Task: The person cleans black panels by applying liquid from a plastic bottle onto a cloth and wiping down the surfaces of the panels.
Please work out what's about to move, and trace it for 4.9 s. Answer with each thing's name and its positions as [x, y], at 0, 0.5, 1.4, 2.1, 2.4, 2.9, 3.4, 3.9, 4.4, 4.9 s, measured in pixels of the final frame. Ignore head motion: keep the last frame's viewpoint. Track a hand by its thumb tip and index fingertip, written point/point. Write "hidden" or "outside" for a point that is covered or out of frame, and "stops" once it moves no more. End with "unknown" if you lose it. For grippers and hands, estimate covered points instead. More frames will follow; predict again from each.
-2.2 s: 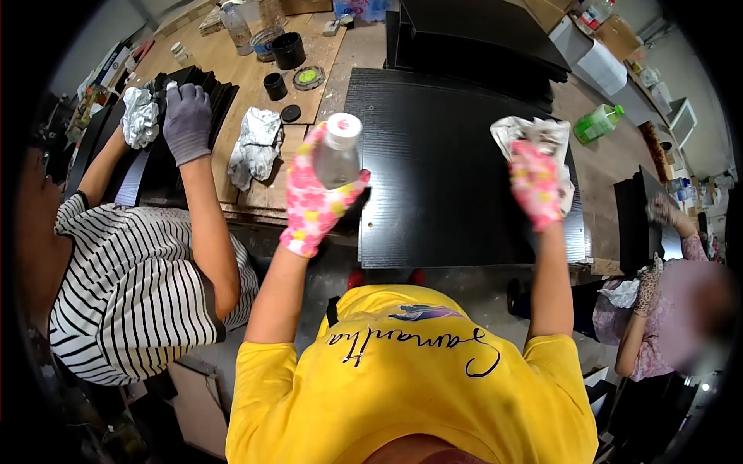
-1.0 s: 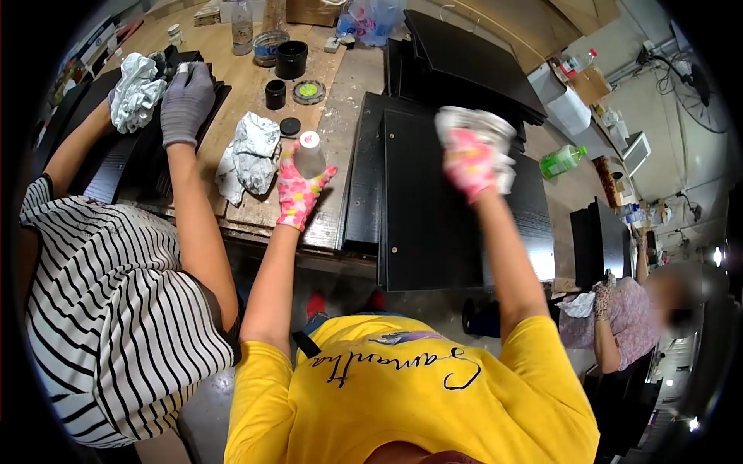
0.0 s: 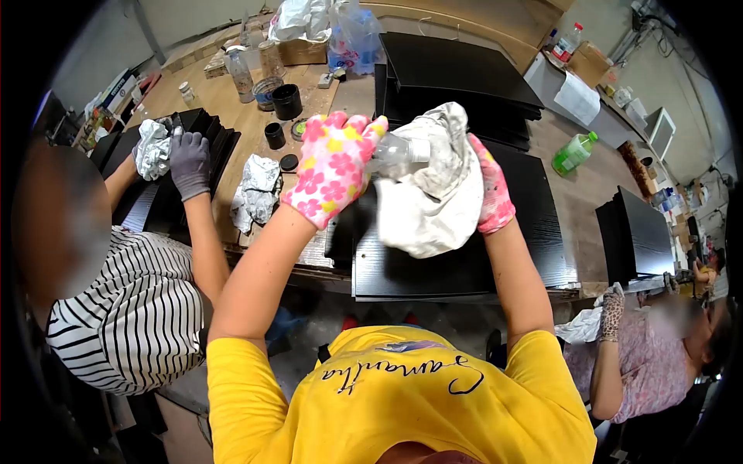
clear plastic bottle with white cap: [395, 155] [402, 151] [310, 192] stops
stained white cloth: [432, 186] [426, 194] [380, 143] [379, 135] [453, 131] [493, 161] [433, 186] [393, 192] [465, 165] [447, 178]
black wood-grain panel: [462, 226] [462, 226] [462, 226] [463, 207] [461, 217] stops
left hand: [357, 166]/[380, 123] [373, 167]/[388, 125] [328, 199]/[295, 178] [393, 305]/[377, 271] [395, 305]/[379, 275] [386, 301]/[383, 286] [382, 299]/[383, 287] stops
right hand: [470, 137]/[444, 130] [461, 143]/[439, 136] [380, 162]/[379, 143] [372, 150]/[375, 136] [440, 123]/[436, 113] [468, 172]/[472, 161] [433, 236]/[424, 215] [398, 218]/[393, 202] [457, 178]/[456, 170] [438, 199]/[436, 186]

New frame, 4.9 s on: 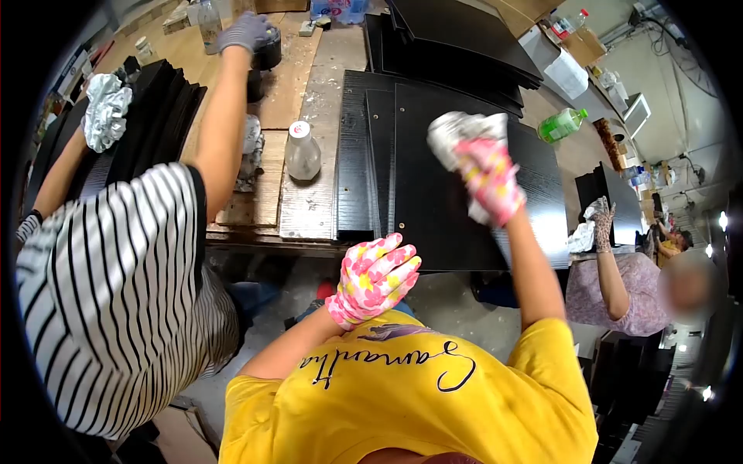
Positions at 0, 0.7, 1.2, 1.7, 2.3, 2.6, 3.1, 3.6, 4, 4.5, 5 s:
stained white cloth: [469, 142] [514, 130] [428, 90] [437, 99] [485, 118] [466, 111] [505, 118] [516, 121] [500, 134] [543, 167] [552, 168]
black wood-grain panel: [476, 183] [475, 184] [476, 184] [479, 192] [483, 189] [479, 189] [462, 182] [465, 181] [463, 186] [461, 179] [471, 182]
left hand: [408, 275]/[415, 263] [409, 275]/[417, 261] [413, 270]/[422, 267] [418, 271]/[425, 264] [430, 274]/[437, 256] [434, 273]/[440, 251] [430, 274]/[437, 253] [429, 274]/[439, 255] [426, 275]/[433, 258] [426, 273]/[434, 258] [433, 272]/[441, 257]
right hand: [458, 163]/[456, 149] [497, 135]/[503, 125] [419, 101]/[413, 96] [412, 114]/[414, 102] [469, 139]/[469, 119] [467, 148]/[458, 135] [501, 144]/[498, 135] [515, 145]/[510, 134] [498, 154]/[499, 145] [530, 150]/[532, 150] [537, 156]/[537, 153]

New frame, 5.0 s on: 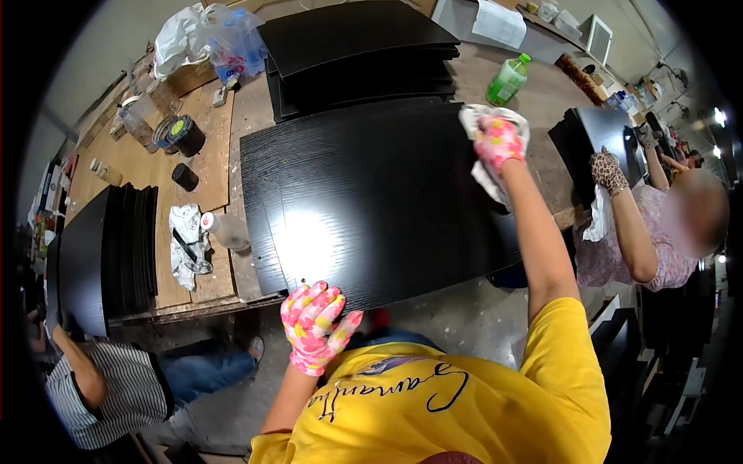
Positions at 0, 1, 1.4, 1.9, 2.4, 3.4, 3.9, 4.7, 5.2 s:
stained white cloth: [492, 139] [469, 134] [463, 115] [366, 112] [540, 197] [538, 135] [535, 109] [379, 96] [366, 93]
black wood-grain panel: [381, 202] [357, 202] [344, 205] [344, 209] [391, 211] [394, 171] [382, 153] [370, 191] [358, 184]
left hand: [355, 313]/[345, 303] [347, 320]/[341, 304] [346, 323]/[340, 305] [344, 323]/[343, 311] [344, 319]/[324, 291] [310, 233]/[254, 173] [281, 149]/[251, 135] [374, 315]/[375, 289] [367, 309]/[367, 292]
right hand: [469, 134]/[471, 129] [453, 125]/[456, 117] [437, 105]/[444, 97] [333, 119]/[336, 111] [517, 205]/[523, 190] [608, 134]/[597, 119] [545, 79]/[532, 73] [378, 138]/[368, 117] [359, 125]/[356, 105]

